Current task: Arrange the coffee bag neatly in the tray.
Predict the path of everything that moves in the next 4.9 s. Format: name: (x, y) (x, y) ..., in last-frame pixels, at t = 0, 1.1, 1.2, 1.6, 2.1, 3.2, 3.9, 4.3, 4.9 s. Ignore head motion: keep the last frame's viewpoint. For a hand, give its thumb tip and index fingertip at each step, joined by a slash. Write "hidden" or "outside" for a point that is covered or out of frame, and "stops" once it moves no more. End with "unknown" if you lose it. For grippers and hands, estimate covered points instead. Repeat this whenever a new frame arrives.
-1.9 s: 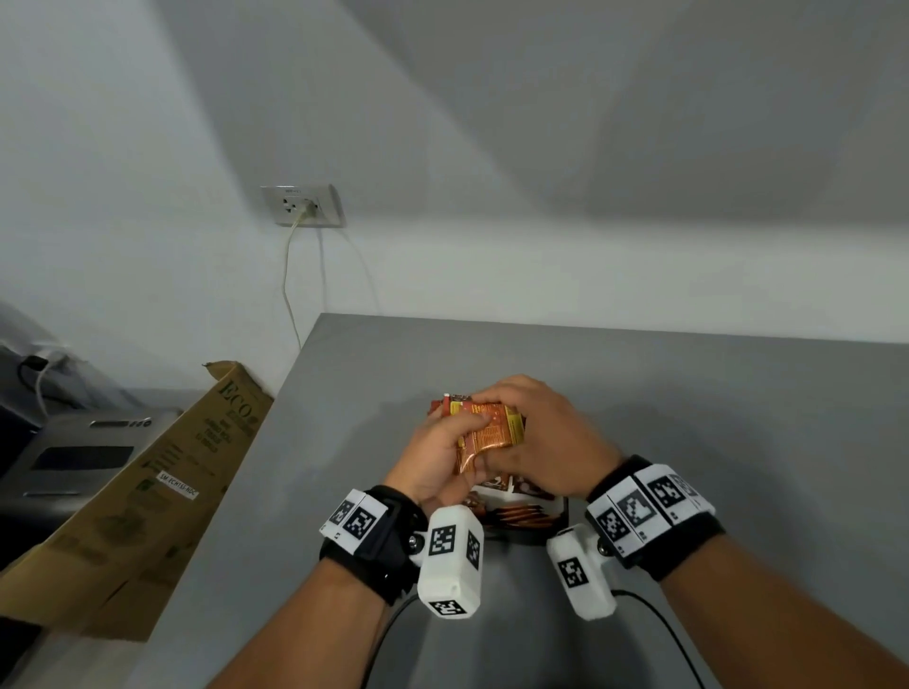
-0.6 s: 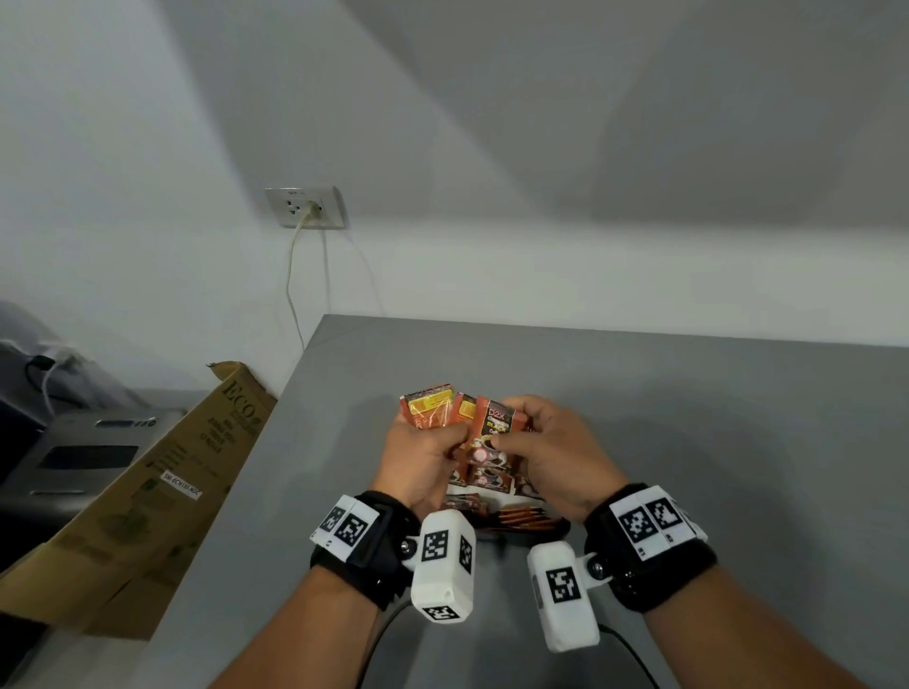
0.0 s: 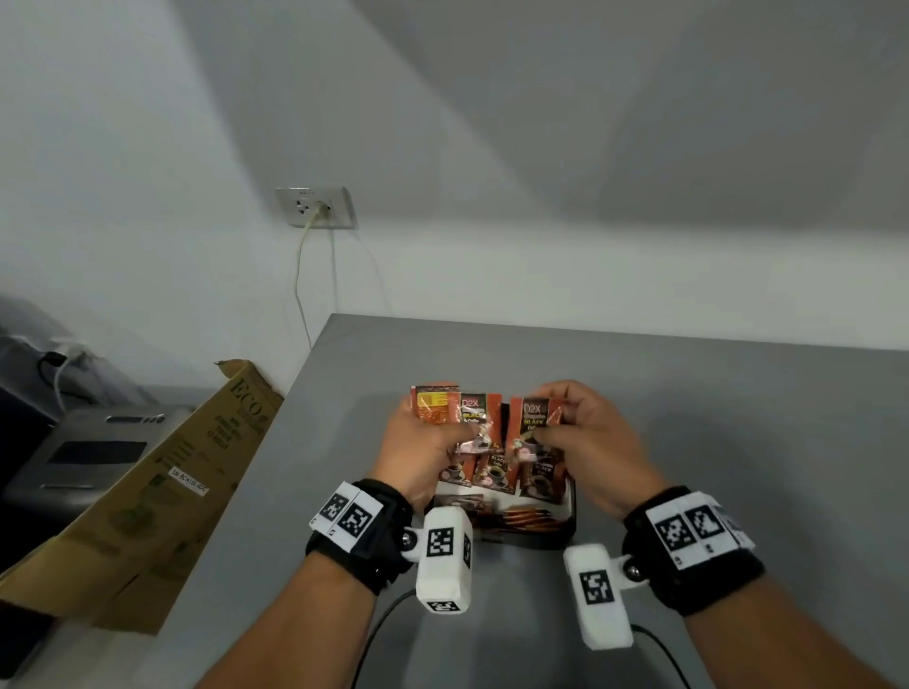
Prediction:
bunch of orange coffee sachets: (476, 420) (489, 440) (489, 446) (487, 450) (482, 436) (449, 451) (437, 451) (442, 457) (460, 458)
left hand: (479, 433)/(463, 403) (479, 414)/(508, 418) (503, 439)/(518, 429) (501, 453)/(517, 434) (507, 445)/(496, 397) (461, 459)/(462, 422) (430, 441)/(437, 429) (430, 448)/(440, 439) (451, 448)/(462, 450)
right hand: (536, 437)/(528, 404) (506, 429)/(493, 409) (491, 441)/(476, 414) (478, 498)/(463, 405) (511, 423)/(498, 403) (551, 492)/(535, 498) (514, 436)/(500, 430) (520, 453)/(502, 464) (529, 523)/(515, 497)

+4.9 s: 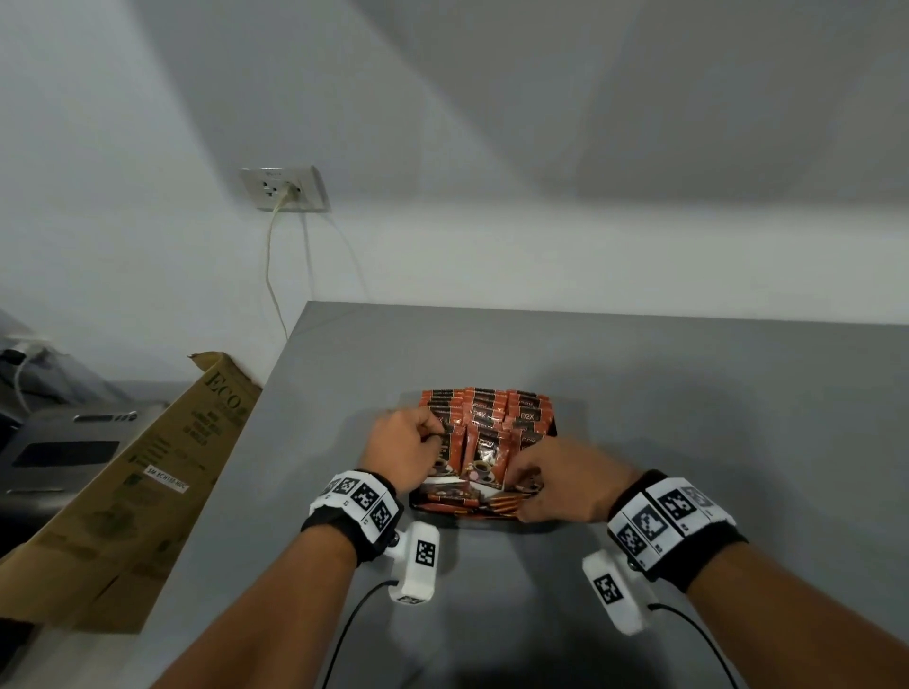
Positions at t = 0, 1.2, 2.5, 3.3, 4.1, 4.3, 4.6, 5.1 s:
bunch of orange coffee sachets: (503, 501) (508, 470) (486, 415) (485, 416) (484, 425) (494, 431) stops
left hand: (435, 435)/(447, 437) (471, 520)/(480, 491) (484, 395)/(496, 398) (493, 415)/(493, 400) (466, 425)/(475, 404) (493, 437)/(489, 413) (475, 435)/(484, 422) (463, 421)/(473, 415)
right hand: (515, 509)/(501, 483) (530, 479)/(523, 464) (507, 403)/(507, 378) (506, 420)/(498, 408) (535, 430)/(526, 403) (527, 429)/(511, 412) (523, 422)/(508, 407) (524, 421)/(504, 412)

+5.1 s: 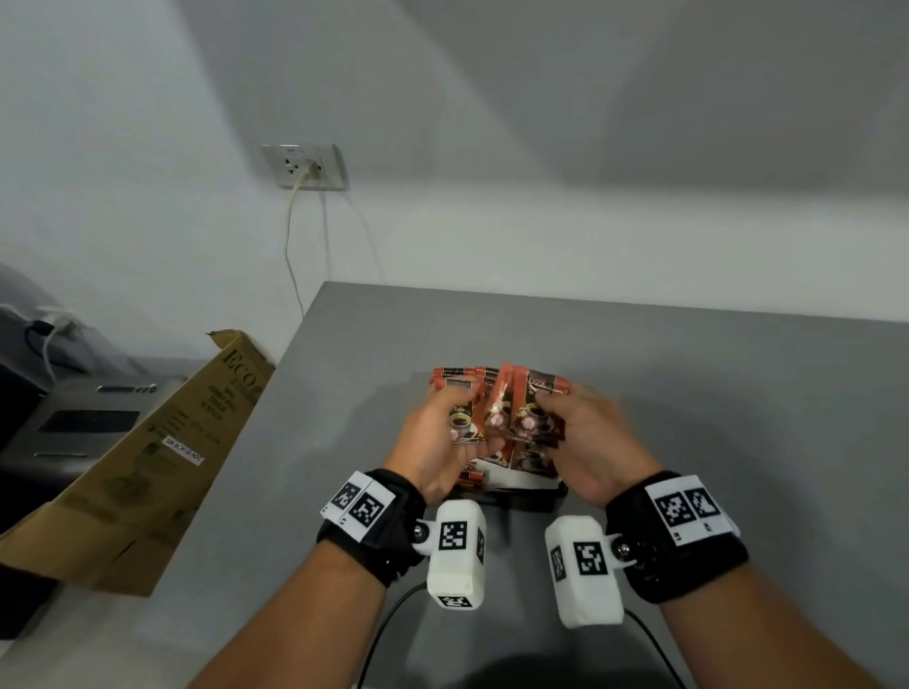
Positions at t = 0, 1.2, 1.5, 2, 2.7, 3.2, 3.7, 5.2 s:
bunch of orange coffee sachets: (500, 408) (488, 415) (489, 414) (443, 408) (442, 416) (448, 423) (468, 436) (426, 422)
left hand: (473, 395)/(483, 391) (499, 428)/(516, 402) (501, 420)/(507, 385) (457, 393)/(445, 369) (460, 412)/(454, 390) (461, 426)/(460, 399) (480, 447)/(473, 405) (434, 423)/(423, 394)
right hand: (534, 398)/(514, 388) (477, 464)/(470, 368) (469, 457)/(473, 362) (544, 420)/(539, 410) (507, 479)/(520, 487) (510, 477)/(531, 489) (514, 479)/(523, 480) (503, 432)/(491, 418)

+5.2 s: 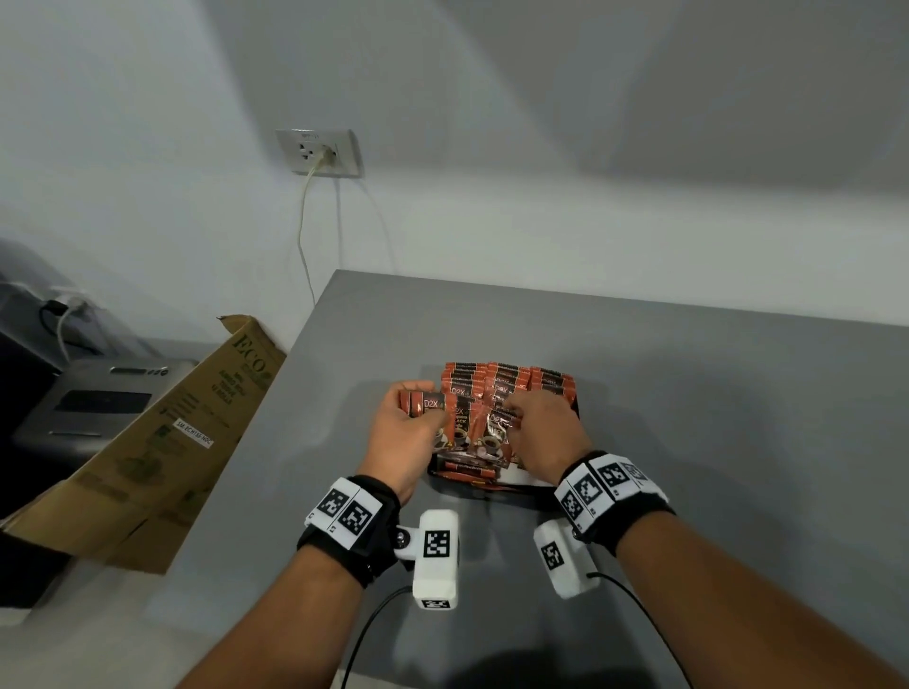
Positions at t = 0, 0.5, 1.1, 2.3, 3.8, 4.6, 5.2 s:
bunch of orange coffee sachets: (438, 418) (440, 411) (456, 419) (458, 410) hidden hidden hidden
bunch of orange coffee sachets: (466, 470) (466, 470) (466, 470) (466, 470) (483, 428) (484, 431) (481, 401)
left hand: (446, 418)/(435, 389) (450, 415)/(453, 386) (475, 427)/(463, 398) (460, 423)/(454, 401) (449, 420)/(459, 409) (506, 417)/(506, 391) (502, 406)/(495, 369)
right hand: (515, 429)/(503, 414) (551, 414)/(545, 406) (552, 428)/(549, 425) (472, 403)/(461, 390) (526, 437)/(525, 436) (467, 474)/(463, 371) (509, 401)/(506, 383)

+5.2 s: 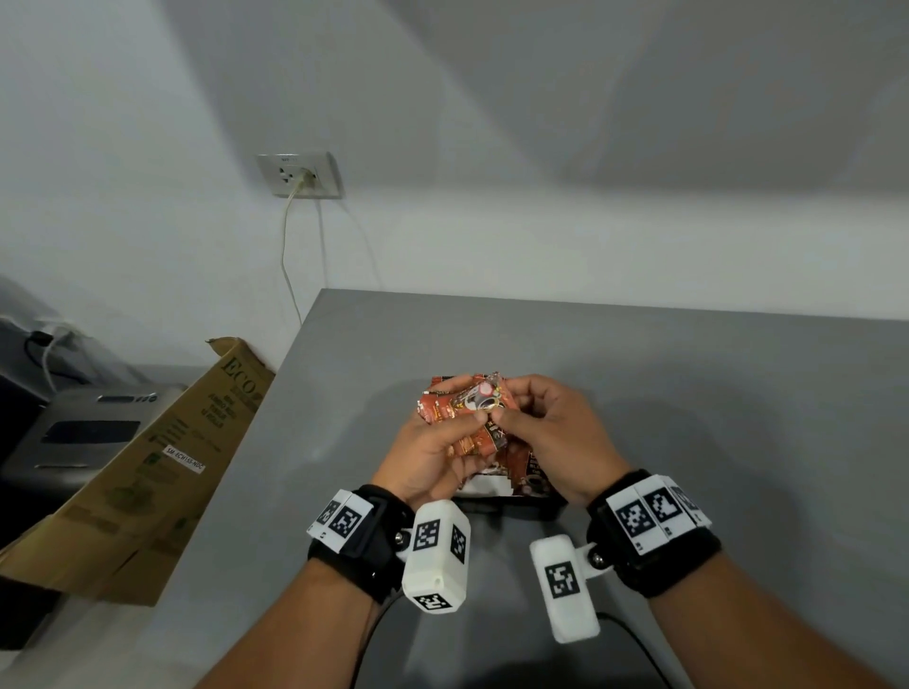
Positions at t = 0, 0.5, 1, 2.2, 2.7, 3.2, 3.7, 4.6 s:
left hand: (486, 419)/(479, 382) (457, 421)/(461, 384) (464, 418)/(456, 376) (457, 416)/(474, 386) (449, 381)/(473, 405) (462, 419)/(444, 368) (453, 406)/(465, 377) (481, 416)/(473, 391)
right hand: (494, 413)/(490, 395) (519, 396)/(523, 389) (524, 389)/(531, 382) (509, 407)/(505, 390) (515, 392)/(520, 383) (518, 425)/(515, 406) (511, 415)/(504, 394) (508, 418)/(503, 393)

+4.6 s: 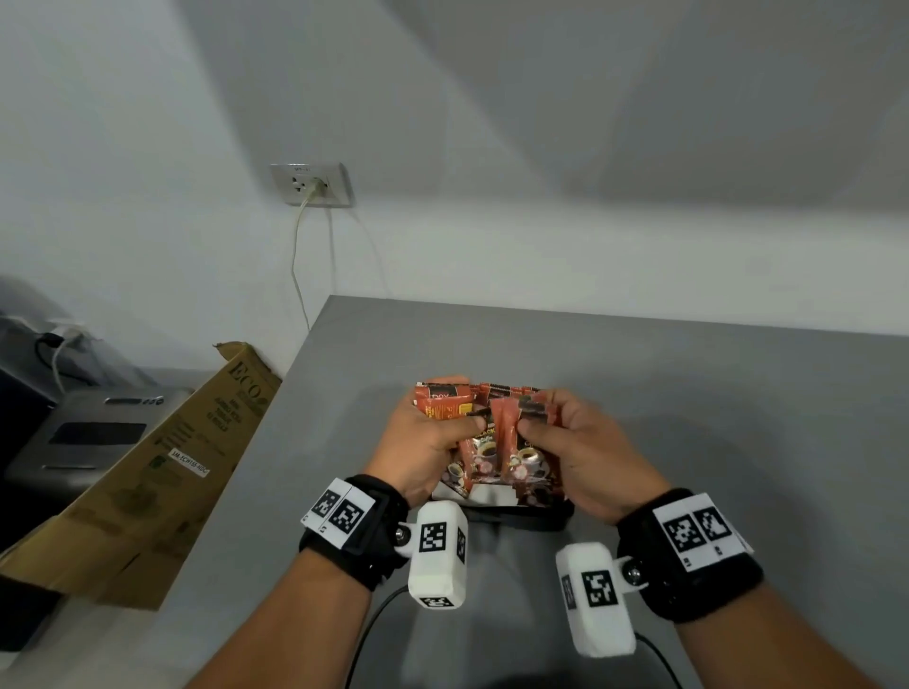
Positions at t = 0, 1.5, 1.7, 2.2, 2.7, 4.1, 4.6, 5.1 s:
bunch of orange coffee sachets: (483, 426) (491, 421) (493, 422) (500, 432) (499, 439) (487, 441) (425, 428) (443, 443)
left hand: (488, 425)/(480, 400) (475, 418)/(476, 400) (482, 410)/(488, 396) (459, 426)/(454, 402) (475, 435)/(479, 418) (511, 455)/(504, 400) (444, 434)/(436, 399) (447, 449)/(450, 411)
right hand: (515, 427)/(510, 402) (523, 412)/(518, 397) (522, 413)/(525, 400) (557, 431)/(537, 402) (510, 426)/(509, 398) (508, 432)/(493, 399) (512, 442)/(498, 444) (512, 445)/(489, 443)

